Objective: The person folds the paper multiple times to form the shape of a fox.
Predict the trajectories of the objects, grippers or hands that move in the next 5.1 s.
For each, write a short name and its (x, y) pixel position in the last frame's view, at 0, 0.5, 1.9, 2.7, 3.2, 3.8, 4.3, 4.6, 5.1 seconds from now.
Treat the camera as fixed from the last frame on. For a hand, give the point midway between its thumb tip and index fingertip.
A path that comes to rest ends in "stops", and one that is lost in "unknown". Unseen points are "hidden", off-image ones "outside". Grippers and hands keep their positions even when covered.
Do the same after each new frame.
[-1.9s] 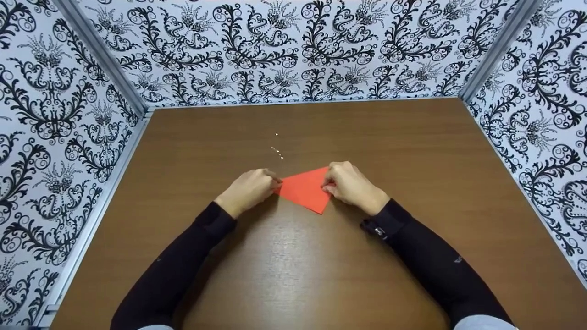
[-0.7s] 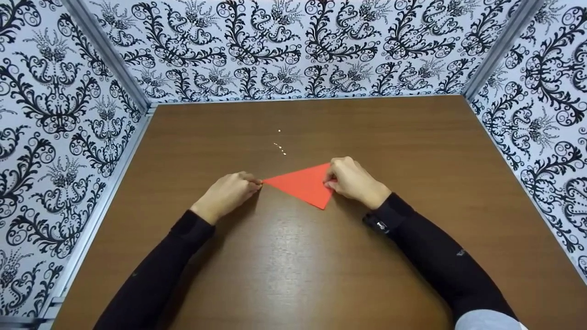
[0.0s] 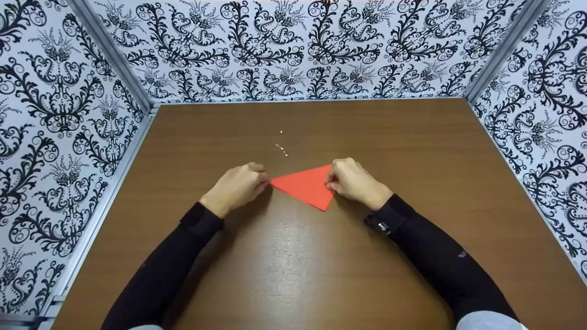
red origami paper: (313, 185) (313, 185) (317, 185) (317, 185) (316, 185) (317, 184) (317, 184) (317, 183) (318, 170)
left hand: (267, 187) (297, 189) (313, 196) (313, 195) (313, 194) (313, 194) (314, 194) (312, 194) (310, 172)
right hand: (329, 189) (329, 188) (330, 189) (350, 164) (349, 166) (352, 165) (351, 162) (351, 159) (353, 150)

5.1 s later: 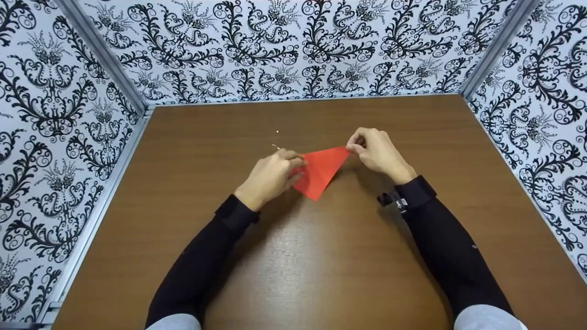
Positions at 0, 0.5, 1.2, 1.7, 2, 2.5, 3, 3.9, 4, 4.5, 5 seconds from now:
red origami paper: (315, 170) (310, 156) (308, 143) (312, 151) (313, 158) (315, 164) (316, 165) (301, 152) (300, 151) (301, 151) (310, 160)
left hand: (307, 172) (303, 139) (300, 138) (309, 145) (314, 150) (316, 156) (316, 157) (297, 145) (295, 144) (294, 144) (307, 152)
right hand: (350, 149) (351, 141) (351, 134) (330, 140) (321, 149) (323, 155) (324, 156) (346, 144) (351, 142) (355, 136) (325, 149)

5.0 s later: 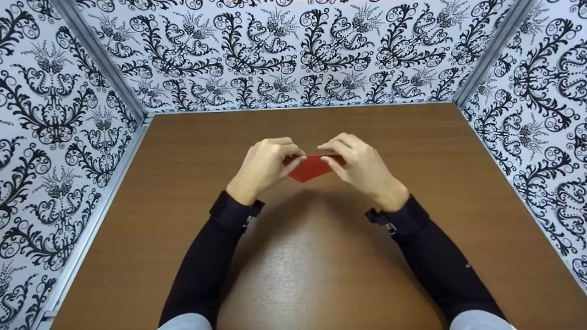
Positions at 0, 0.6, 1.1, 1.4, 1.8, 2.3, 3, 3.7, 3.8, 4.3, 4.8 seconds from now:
red origami paper: (308, 167) (312, 168) (315, 171) (315, 175) (317, 171) (326, 162) (332, 157) (317, 170) (316, 171) (313, 180) (310, 181)
left hand: (305, 159) (310, 161) (315, 161) (316, 163) (310, 161) (287, 149) (271, 142) (291, 149) (295, 153) (297, 165) (293, 168)
right hand: (323, 156) (323, 161) (323, 162) (323, 165) (328, 163) (341, 154) (348, 149) (334, 160) (332, 161) (327, 166) (327, 167)

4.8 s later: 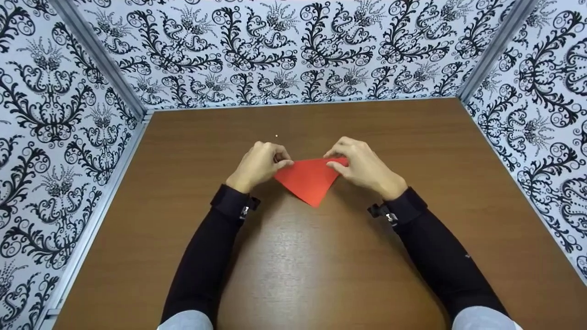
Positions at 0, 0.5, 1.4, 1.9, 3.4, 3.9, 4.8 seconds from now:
left hand: (294, 166) (290, 169) (297, 175) (297, 189) stops
right hand: (328, 164) (322, 191) (324, 194) (327, 192) (321, 209) (322, 206) (318, 201)

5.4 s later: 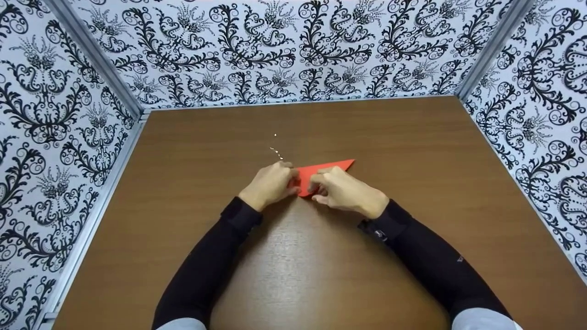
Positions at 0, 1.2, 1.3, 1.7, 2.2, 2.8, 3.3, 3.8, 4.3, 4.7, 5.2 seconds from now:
left hand: (300, 190) (298, 187) (298, 186) (297, 185) (298, 183) (297, 180) (295, 180) (295, 180) (295, 180) (296, 179) (303, 175)
right hand: (314, 197) (312, 176) (312, 174) stops

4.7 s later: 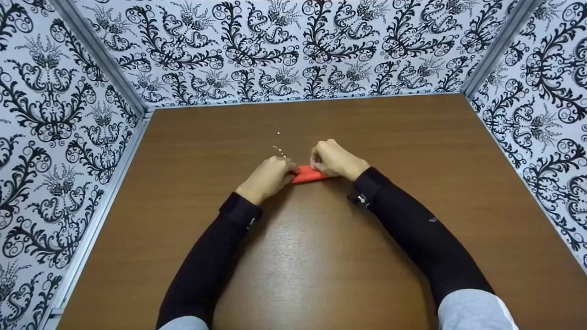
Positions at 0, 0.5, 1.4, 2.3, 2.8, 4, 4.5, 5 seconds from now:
left hand: (299, 178) (306, 173) (311, 181) (309, 182) (307, 185) (292, 188) (296, 179) (308, 180)

